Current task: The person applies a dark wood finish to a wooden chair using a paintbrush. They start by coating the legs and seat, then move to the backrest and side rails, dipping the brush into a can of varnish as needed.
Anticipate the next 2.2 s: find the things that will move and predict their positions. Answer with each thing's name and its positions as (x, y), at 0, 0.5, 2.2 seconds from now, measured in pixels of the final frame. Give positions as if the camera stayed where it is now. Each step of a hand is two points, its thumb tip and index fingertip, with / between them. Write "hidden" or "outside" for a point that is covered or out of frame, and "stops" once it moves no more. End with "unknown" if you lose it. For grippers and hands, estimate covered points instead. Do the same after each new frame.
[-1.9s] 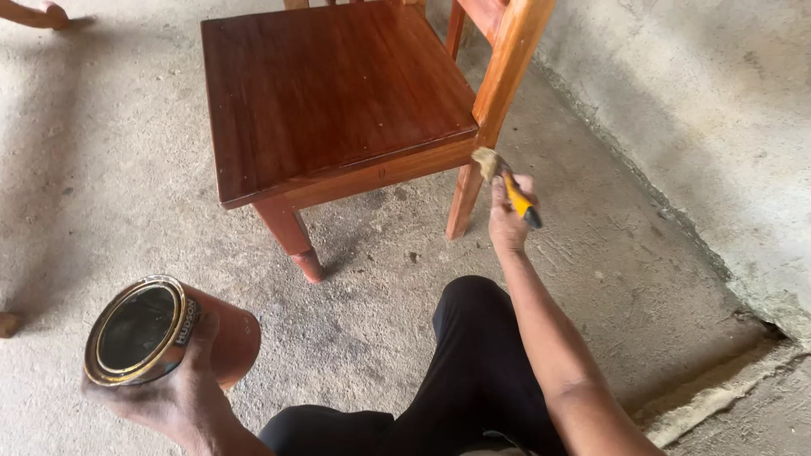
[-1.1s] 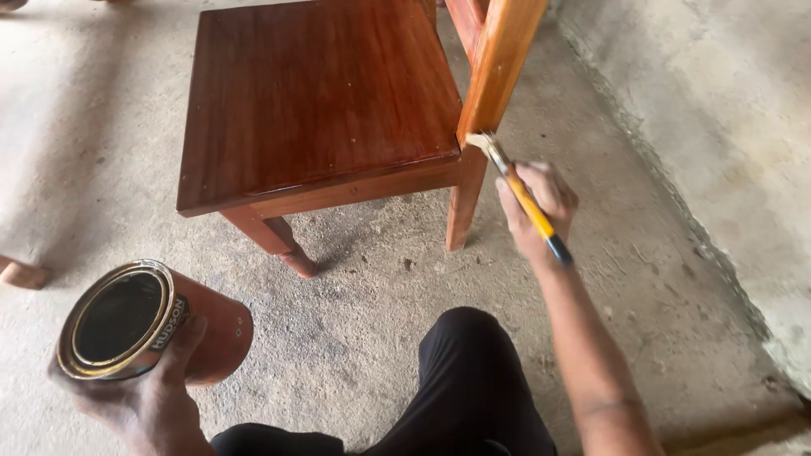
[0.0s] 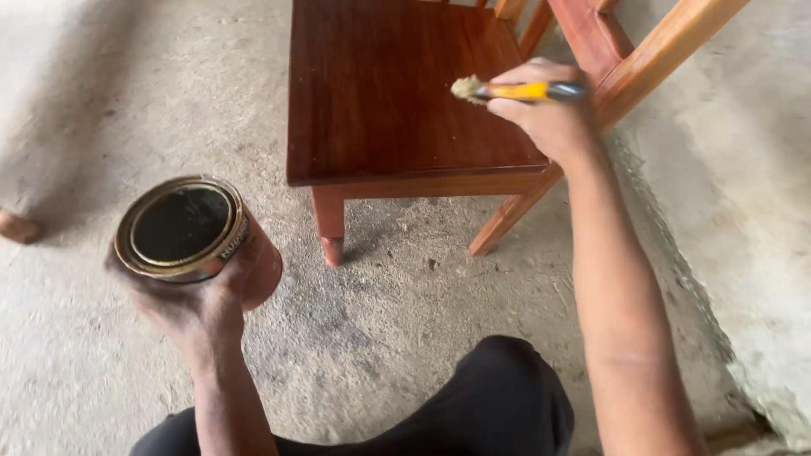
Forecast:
red-brown varnish can: (200, 244) (173, 211) (32, 281)
yellow-handled paintbrush: (517, 91) (544, 108) (501, 71)
left hand: (254, 252)/(143, 238) (220, 214)/(132, 195) (28, 295)/outside
right hand: (497, 100)/(499, 80) (517, 139)/(519, 120) (480, 92)/(480, 79)

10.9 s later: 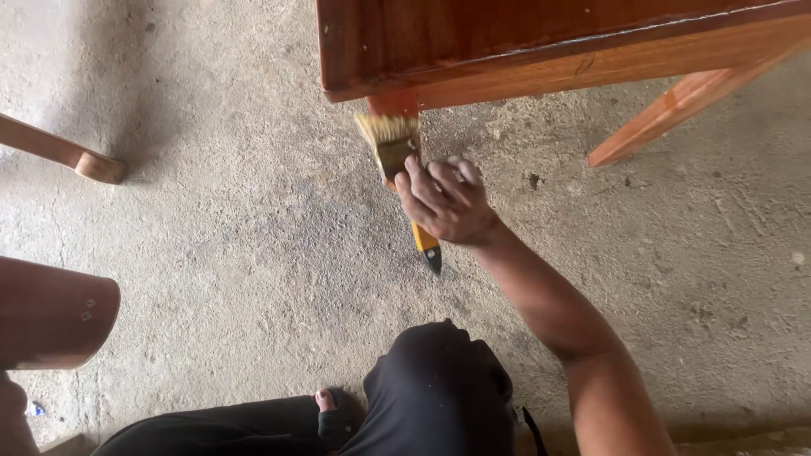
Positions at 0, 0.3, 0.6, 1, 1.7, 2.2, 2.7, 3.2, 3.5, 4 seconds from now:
red-brown varnish can: hidden hidden hidden (235, 254) (367, 279) (317, 296) (278, 280) (266, 265) (280, 266) (289, 264)
yellow-handled paintbrush: (408, 193) (440, 208) (701, 208) (717, 223) (576, 302) (382, 283) (345, 268) (294, 312) (320, 214) (353, 211)
right hand: (387, 184)/(398, 172) (441, 205)/(447, 200) (692, 188)/(698, 193) (731, 190)/(724, 196) (550, 289)/(561, 284) (360, 292)/(373, 278) (328, 294)/(326, 254) (290, 337)/(270, 300) (296, 230)/(315, 213) (330, 224)/(354, 213)

